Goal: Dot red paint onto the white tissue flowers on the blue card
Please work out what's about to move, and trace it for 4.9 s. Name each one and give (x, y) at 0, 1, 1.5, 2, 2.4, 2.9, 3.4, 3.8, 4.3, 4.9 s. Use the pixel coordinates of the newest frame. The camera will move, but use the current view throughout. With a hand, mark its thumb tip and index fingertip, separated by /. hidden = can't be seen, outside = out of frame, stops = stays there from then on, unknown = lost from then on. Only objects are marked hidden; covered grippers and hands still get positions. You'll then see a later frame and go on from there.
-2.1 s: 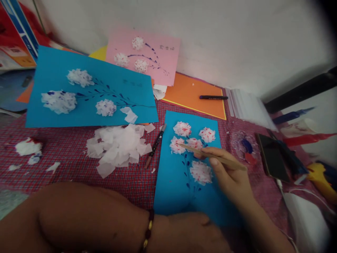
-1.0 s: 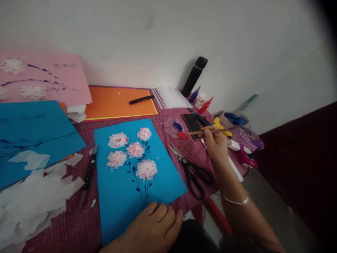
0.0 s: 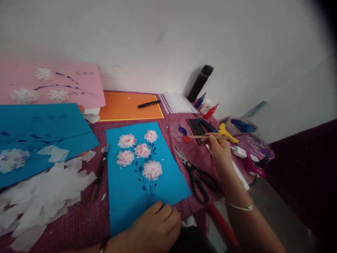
wooden paint stick: (206, 137) (170, 133) (170, 132) (200, 125) (206, 136) (193, 133) (168, 135) (179, 130) (167, 135) (182, 128)
left hand: (177, 232)/(178, 221) (179, 230)/(177, 222) (180, 229)/(174, 226) (178, 230)/(177, 221) (178, 229)/(179, 218) (176, 231)/(175, 222) (178, 231)/(174, 227) stops
right hand: (211, 135)/(206, 135) (168, 132)/(165, 133) (167, 132)/(162, 130) (190, 124)/(186, 124) (206, 134)/(202, 135) (191, 132)/(186, 132) (164, 135)/(160, 136) (175, 130)/(172, 131) (165, 134)/(162, 136) (178, 127)/(176, 129)

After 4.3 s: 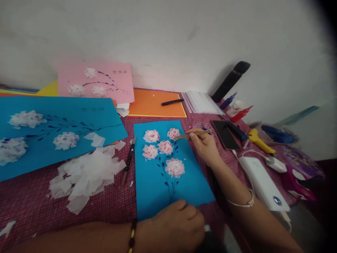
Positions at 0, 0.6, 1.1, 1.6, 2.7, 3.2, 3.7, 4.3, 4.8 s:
wooden paint stick: (193, 134) (211, 129) (197, 132) (222, 131) (203, 130) (160, 132) (160, 133) (228, 129) (233, 141)
left hand: (200, 238)/(197, 229) (200, 237)/(198, 229) (200, 236)/(199, 226) (200, 234)/(200, 223) (199, 238)/(195, 236) (198, 240)/(195, 237) (199, 241)/(196, 238) (198, 235)/(197, 230) (196, 235)/(195, 230)
right hand: (191, 134)/(187, 135) (206, 127)/(203, 129) (193, 130)/(193, 132) (226, 127)/(224, 130) (200, 131)/(197, 130) (157, 134)/(155, 135) (157, 134)/(155, 134) (228, 127)/(223, 128) (231, 139)/(228, 139)

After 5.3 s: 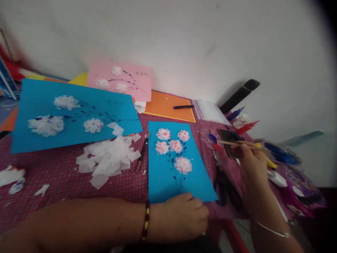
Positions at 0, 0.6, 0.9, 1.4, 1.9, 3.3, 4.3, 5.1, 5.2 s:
wooden paint stick: (215, 143) (183, 134) (183, 133) (178, 139) (182, 131) hidden (206, 140) (189, 123) (190, 120)
clear plastic palette with red and blue paint: (211, 139) (211, 139) (211, 139) (211, 139) (211, 139) (211, 139) (212, 133) (186, 113) (186, 113)
left hand: (201, 227)/(198, 225) (202, 227)/(198, 225) (202, 228)/(197, 225) (203, 230)/(198, 226) (202, 228)/(197, 226) (198, 226)/(199, 223) (199, 226)/(198, 221) (198, 217)/(194, 214) (201, 218)/(195, 214)

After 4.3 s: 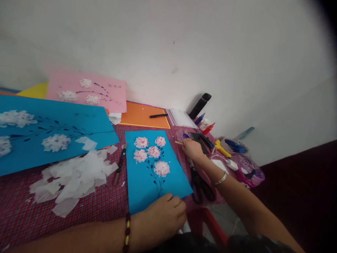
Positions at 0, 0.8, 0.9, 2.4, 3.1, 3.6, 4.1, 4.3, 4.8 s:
wooden paint stick: (180, 143) (165, 130) (165, 127) (182, 121) (182, 122) (181, 132) (179, 134) (181, 134) (178, 135)
clear plastic palette with red and blue paint: (184, 137) (162, 122) stops
left hand: (181, 224)/(180, 218) (179, 215)/(176, 213) (182, 215)/(177, 213) unknown
right hand: (183, 145)/(184, 145) (167, 129)/(167, 129) (168, 126)/(168, 126) (182, 119)/(179, 121) (186, 119)/(183, 121) (180, 129)/(176, 133) (178, 131)/(175, 134) (178, 131)/(175, 134) (175, 134)/(172, 136)

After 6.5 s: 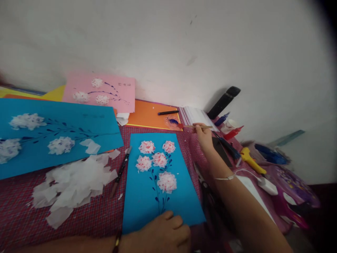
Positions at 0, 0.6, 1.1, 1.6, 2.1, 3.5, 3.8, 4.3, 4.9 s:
wooden paint stick: (197, 126) (201, 128) (188, 151) (185, 151) (186, 151) (185, 153) (188, 156) (174, 165) (175, 170)
left hand: (188, 252)/(181, 248) outside/(182, 250) outside/(184, 251) outside/(183, 251) outside/(182, 251) outside stops
right hand: (197, 125)/(194, 126) (200, 126)/(196, 127) (187, 148)/(182, 153) (183, 149)/(179, 152) (183, 150)/(179, 152) (182, 152)/(178, 153) (185, 154)/(180, 155) (174, 168)/(165, 168) (174, 171)/(164, 167)

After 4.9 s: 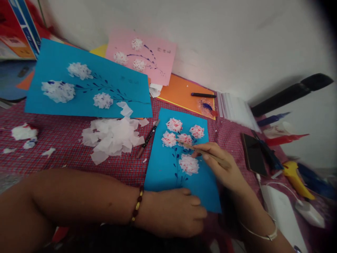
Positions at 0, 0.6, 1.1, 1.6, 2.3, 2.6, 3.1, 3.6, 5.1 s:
wooden paint stick: (205, 155) (201, 168) (203, 153) (198, 146) (203, 147) (196, 146) (186, 147) (199, 136) (235, 135)
right hand: (203, 156)/(194, 149) (198, 169)/(189, 164) (201, 155)/(192, 150) (197, 149)/(191, 144) (204, 152)/(198, 147) (192, 150)/(186, 145) (179, 151)/(173, 145) (197, 137)/(191, 135) (246, 128)/(235, 133)

